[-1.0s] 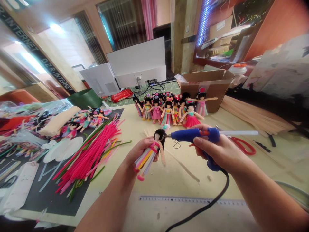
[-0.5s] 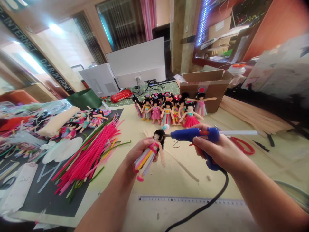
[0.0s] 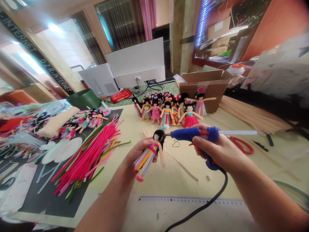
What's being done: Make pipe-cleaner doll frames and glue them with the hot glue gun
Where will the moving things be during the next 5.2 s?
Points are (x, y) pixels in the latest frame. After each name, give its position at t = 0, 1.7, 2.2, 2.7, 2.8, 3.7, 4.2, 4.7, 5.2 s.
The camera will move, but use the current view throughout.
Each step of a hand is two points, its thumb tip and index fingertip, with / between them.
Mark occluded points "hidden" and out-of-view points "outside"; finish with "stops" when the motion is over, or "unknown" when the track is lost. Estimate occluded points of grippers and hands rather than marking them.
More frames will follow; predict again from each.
pipe-cleaner doll with black hair and multicolored skirt: (152, 152) (153, 153) (155, 153) (155, 154) (155, 155) (159, 167) (161, 166) (163, 166) (164, 167)
blue hot glue gun: (198, 137) (226, 169) (212, 173) stops
left hand: (154, 142)/(155, 145) (155, 143)/(158, 146) (155, 143)/(159, 145) (156, 144)/(160, 146) (157, 145)/(160, 148) (164, 156)/(170, 148) (166, 157)/(170, 148) (167, 157)/(170, 148) (169, 159)/(171, 148)
right hand: (191, 137)/(190, 136) (219, 156)/(227, 148) (212, 179)/(211, 182) (210, 180)/(209, 183) (204, 176)/(204, 178) (174, 152)/(180, 150) (176, 150)/(178, 150) (178, 150)/(181, 150) (177, 149)/(182, 154)

